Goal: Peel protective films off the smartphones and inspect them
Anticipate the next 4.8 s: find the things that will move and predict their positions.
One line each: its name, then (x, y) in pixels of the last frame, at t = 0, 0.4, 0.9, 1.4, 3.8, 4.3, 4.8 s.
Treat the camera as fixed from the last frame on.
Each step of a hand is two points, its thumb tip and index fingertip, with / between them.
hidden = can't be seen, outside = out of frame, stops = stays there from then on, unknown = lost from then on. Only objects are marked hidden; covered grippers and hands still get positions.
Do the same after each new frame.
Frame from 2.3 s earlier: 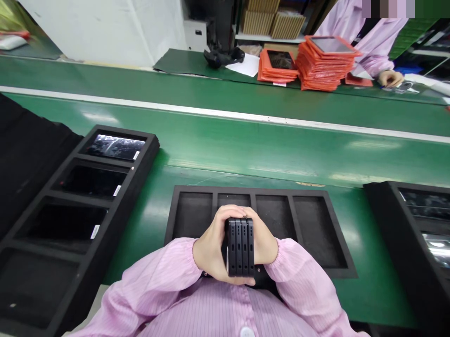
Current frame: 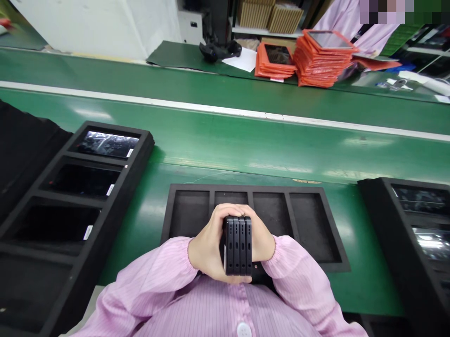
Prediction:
black smartphone with white label: (229, 246) (230, 245) (230, 244) (230, 246) (238, 254) (241, 257) (267, 254)
stack of black smartphones: (243, 246) (242, 245) (243, 244) (243, 246) (254, 253) (256, 256) (288, 256)
left hand: (253, 293)/(244, 218) (254, 295)/(243, 217) (253, 288)/(244, 216) (253, 291)/(244, 217) (247, 281)/(252, 226) (252, 267)/(252, 229) (290, 286)/(279, 227)

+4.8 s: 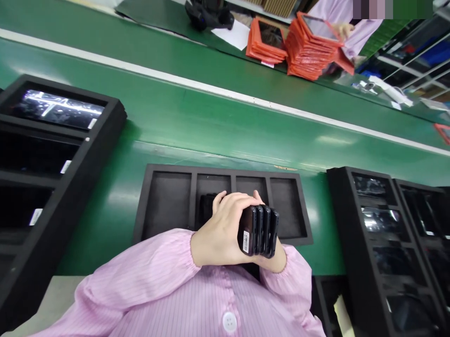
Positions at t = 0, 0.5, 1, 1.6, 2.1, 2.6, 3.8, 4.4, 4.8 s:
black smartphone with white label: (247, 230) (252, 232) (249, 233) (247, 227) (223, 214) (223, 217) (226, 220) (227, 218) (230, 218)
stack of black smartphones: (266, 231) (272, 224) (268, 222) (264, 224) (247, 209) (275, 202) (265, 198) (267, 191) (267, 191)
left hand: (266, 257)/(261, 204) (269, 264)/(265, 210) (258, 249)/(261, 212) (253, 240)/(258, 206) (240, 230)/(236, 188) (237, 233)/(234, 191) (239, 236)/(238, 194) (240, 236)/(237, 193) (241, 233)/(240, 193)
right hand: (232, 251)/(257, 196) (256, 248)/(259, 211) (269, 224)/(284, 203) (245, 246)/(291, 235) (254, 218)/(266, 203) (296, 205)/(297, 195) (291, 187)/(306, 191) (294, 195)/(330, 200) (257, 213)/(262, 188)

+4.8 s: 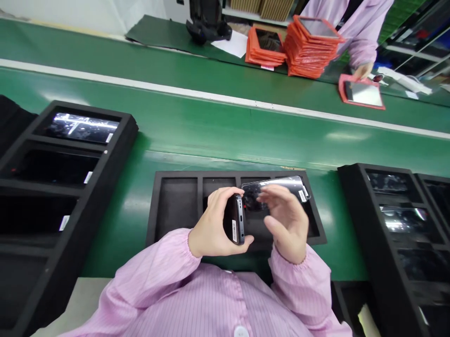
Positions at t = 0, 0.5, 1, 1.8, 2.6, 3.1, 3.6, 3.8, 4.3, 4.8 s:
black smartphone with white label: (236, 219) (242, 223) (246, 227) (249, 228) (248, 226) (244, 224) (246, 229) (248, 227) (251, 218) (252, 223)
left hand: (248, 234)/(245, 194) (249, 233)/(249, 198) (257, 237)/(253, 202) (256, 234)/(256, 204) (256, 238)/(256, 203) (252, 240)/(251, 201) (258, 236)/(254, 205) (257, 235)/(256, 205) (255, 232)/(258, 196) (256, 233)/(258, 202)
right hand: (262, 213)/(267, 189) (247, 247)/(245, 200) (250, 243)/(249, 206) (253, 242)/(250, 208) (255, 238)/(247, 206) (249, 238)/(245, 205) (248, 241)/(247, 209) (251, 233)/(251, 207) (260, 221)/(252, 202) (260, 229)/(252, 205)

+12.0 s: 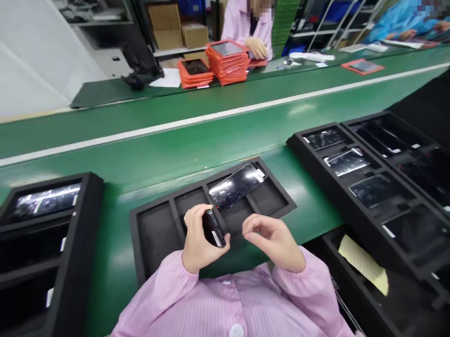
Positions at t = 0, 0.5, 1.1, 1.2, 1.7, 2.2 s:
right hand: (246, 232)/(250, 238) (216, 229)/(219, 233) (215, 228)/(216, 233) (216, 227)/(216, 232) (217, 227)/(217, 232) (215, 225)/(216, 219)

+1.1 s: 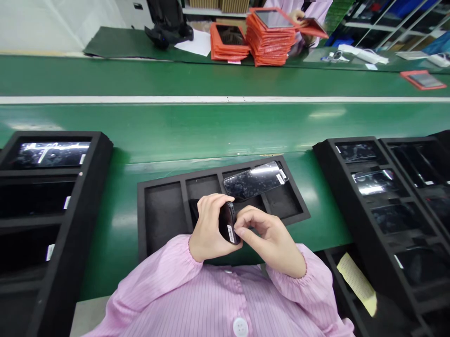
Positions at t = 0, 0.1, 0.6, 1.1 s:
right hand: (237, 227)/(238, 233) (238, 227)/(239, 233) (239, 226)/(240, 232) (235, 223)/(239, 218)

